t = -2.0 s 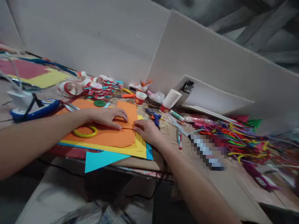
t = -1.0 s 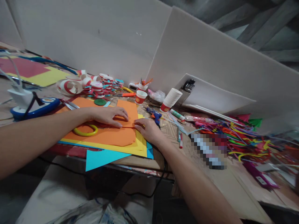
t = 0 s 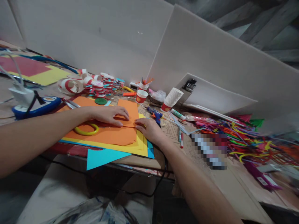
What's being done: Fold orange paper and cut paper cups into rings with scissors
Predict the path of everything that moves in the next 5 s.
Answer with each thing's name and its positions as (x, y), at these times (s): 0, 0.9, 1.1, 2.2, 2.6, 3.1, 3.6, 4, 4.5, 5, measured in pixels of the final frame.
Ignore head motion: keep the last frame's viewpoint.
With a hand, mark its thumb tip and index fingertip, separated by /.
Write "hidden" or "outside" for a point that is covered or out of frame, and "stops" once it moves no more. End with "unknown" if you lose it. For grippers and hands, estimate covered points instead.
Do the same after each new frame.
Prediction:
left hand: (123, 126)/(129, 121) (123, 126)/(129, 121) (123, 126)/(129, 121) (125, 125)/(130, 121) (124, 125)/(130, 121) (124, 125)/(130, 121) (125, 124)/(125, 123) (125, 124)/(124, 126) (122, 124)/(121, 126) (123, 122)/(120, 124)

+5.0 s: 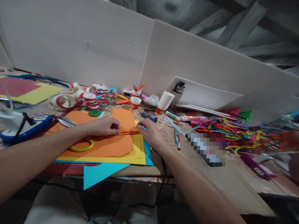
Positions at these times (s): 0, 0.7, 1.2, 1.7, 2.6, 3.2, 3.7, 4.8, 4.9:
blue hot glue gun: (151, 118) (153, 116) (144, 119) (141, 125) (144, 124) (136, 126) (132, 128) (145, 124) (146, 124)
right hand: (139, 126)/(138, 127) (155, 122)/(153, 122) (146, 130)/(145, 126) (143, 133)/(140, 131) (145, 131)/(146, 129) (137, 134)/(136, 130) (132, 136)/(131, 132) (146, 131)/(145, 130) (147, 130)/(146, 129)

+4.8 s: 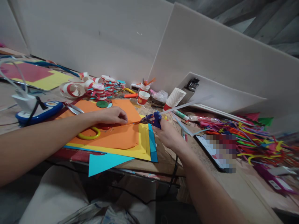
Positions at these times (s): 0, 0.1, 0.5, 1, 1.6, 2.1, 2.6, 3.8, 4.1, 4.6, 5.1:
blue hot glue gun: (153, 119) (154, 119) (156, 118) (148, 119) (139, 122) (143, 122) (165, 115) (166, 120) stops
left hand: (126, 123)/(125, 124) (126, 123)/(125, 124) (126, 123)/(125, 124) (125, 123)/(125, 125) (124, 122)/(124, 124) (125, 123)/(124, 124) (126, 126)/(122, 128) (123, 130)/(124, 126) (122, 130)/(123, 126) (122, 125)/(124, 123) (127, 125)/(128, 123)
right hand: (153, 126)/(152, 125) (154, 125)/(153, 125) (155, 124)/(156, 124) (149, 127)/(148, 125) (139, 131)/(140, 127) (143, 130)/(143, 127) (163, 117)/(162, 118) (136, 131)/(132, 127) (127, 141)/(123, 130) (143, 126)/(138, 122) (135, 130)/(133, 125)

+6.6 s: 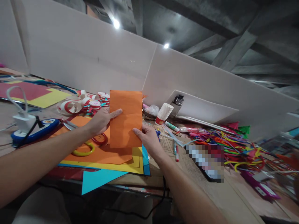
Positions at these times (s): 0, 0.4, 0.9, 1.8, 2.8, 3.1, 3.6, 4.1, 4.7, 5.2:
folded orange paper: (126, 119) (124, 125) (133, 119) (132, 125) (128, 128) stops
left hand: (123, 109)/(126, 108) (116, 107)/(118, 105) (115, 114)/(117, 110) (117, 115)/(117, 116) (112, 108)/(113, 109) (113, 107)/(113, 111) (114, 108)/(115, 109) (117, 112)/(119, 112) (114, 109)/(115, 110) (110, 106)/(112, 109)
right hand: (132, 129)/(130, 128) (131, 135)/(131, 131) (150, 123)/(148, 120) (150, 123)/(149, 123) (144, 126)/(143, 124) (144, 127)/(143, 124) (144, 126)/(143, 124) (146, 125)/(145, 124) (145, 125)/(143, 123) (143, 127)/(142, 126)

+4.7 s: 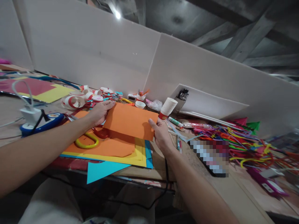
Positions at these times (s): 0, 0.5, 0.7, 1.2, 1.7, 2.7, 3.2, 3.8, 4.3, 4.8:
folded orange paper: (131, 121) (131, 121) (131, 122) (130, 121) (134, 119) (136, 115) (136, 115) (140, 109) (129, 114) (126, 112)
left hand: (117, 104)/(118, 105) (113, 100)/(115, 103) (115, 101)/(117, 105) (116, 103)/(118, 104) (123, 115)/(125, 111) (123, 115)/(123, 112) (123, 114)/(119, 114) (116, 103)/(117, 108) (121, 111)/(122, 109) (115, 105)/(118, 104)
right hand: (148, 120)/(146, 118) (146, 122)/(145, 121) (146, 122)/(145, 121) (144, 123)/(143, 120) (145, 122)/(144, 120) (147, 122)/(146, 124) (146, 124)/(144, 125) (146, 119)/(144, 124) (137, 126)/(133, 129) (132, 130)/(132, 138)

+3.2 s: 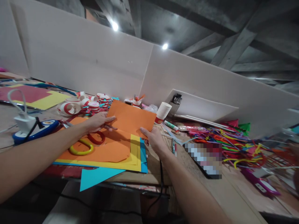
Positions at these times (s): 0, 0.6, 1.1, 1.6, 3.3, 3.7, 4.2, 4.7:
folded orange paper: (130, 119) (134, 114) (124, 119) (121, 117) (118, 134) (117, 141) stops
left hand: (118, 119)/(114, 119) (111, 109)/(112, 113) (116, 116)/(117, 114) (111, 110)/(113, 110) (118, 132)/(125, 129) (117, 144)/(126, 133) (117, 146)/(125, 130) (119, 145)/(125, 130)
right hand: (140, 128)/(139, 129) (140, 124)/(139, 128) (131, 130)/(128, 134) (127, 135)/(127, 143) unknown

